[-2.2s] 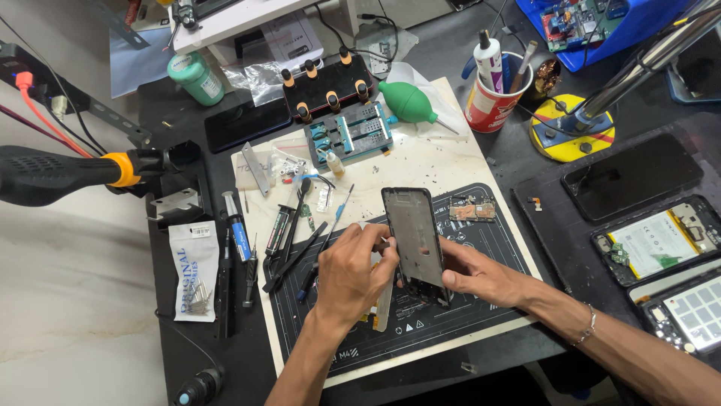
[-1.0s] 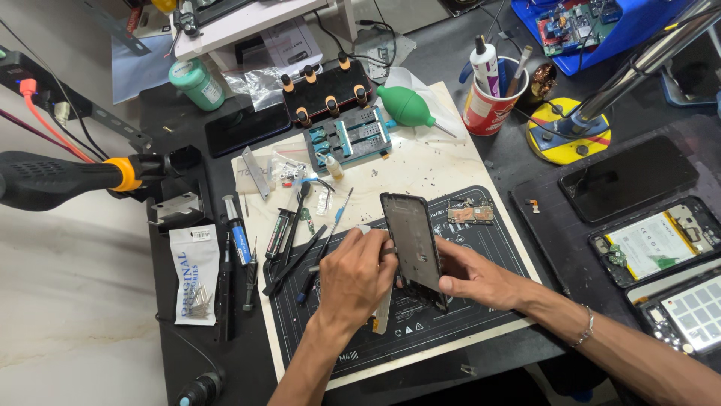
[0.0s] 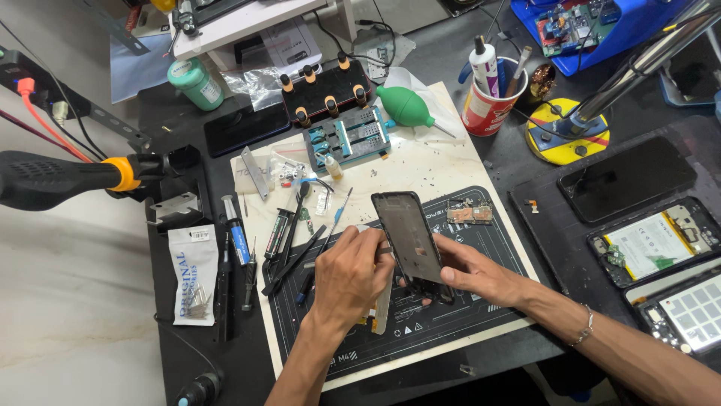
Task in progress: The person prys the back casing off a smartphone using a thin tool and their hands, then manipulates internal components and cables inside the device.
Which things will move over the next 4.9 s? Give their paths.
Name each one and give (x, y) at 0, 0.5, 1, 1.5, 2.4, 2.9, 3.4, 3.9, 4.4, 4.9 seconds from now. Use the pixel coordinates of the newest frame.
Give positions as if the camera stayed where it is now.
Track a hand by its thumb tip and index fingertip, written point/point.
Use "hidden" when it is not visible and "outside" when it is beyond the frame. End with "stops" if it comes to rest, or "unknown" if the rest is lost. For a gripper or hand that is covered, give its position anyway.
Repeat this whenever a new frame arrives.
left hand: (381, 249)/(379, 245) (364, 237)/(364, 237) (373, 238)/(373, 227) (386, 246)/(385, 237) (385, 248)/(382, 242) (387, 251)/(382, 241) (385, 247)/(380, 244) (388, 248)/(384, 234) (389, 248)/(384, 240) (385, 245)/(382, 241)
right hand: (444, 274)/(413, 240) (443, 268)/(410, 242) (442, 266)/(410, 234) (440, 277)/(411, 243) (439, 286)/(411, 249) stops

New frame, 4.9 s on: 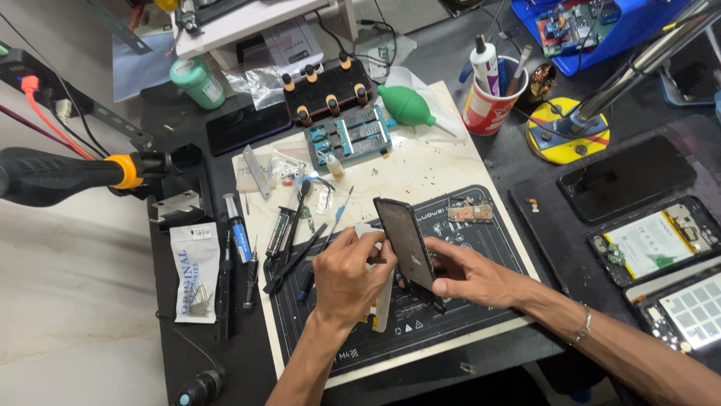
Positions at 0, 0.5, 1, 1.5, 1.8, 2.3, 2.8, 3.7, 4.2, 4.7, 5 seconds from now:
right hand: (436, 289)/(408, 251) (449, 276)/(413, 246) (438, 293)/(411, 253) (447, 281)/(418, 239) (447, 282)/(415, 242) (438, 292)/(413, 251) (446, 283)/(423, 240) (435, 294)/(412, 252) (444, 287)/(419, 246) (440, 291)/(415, 249) (450, 286)/(426, 239)

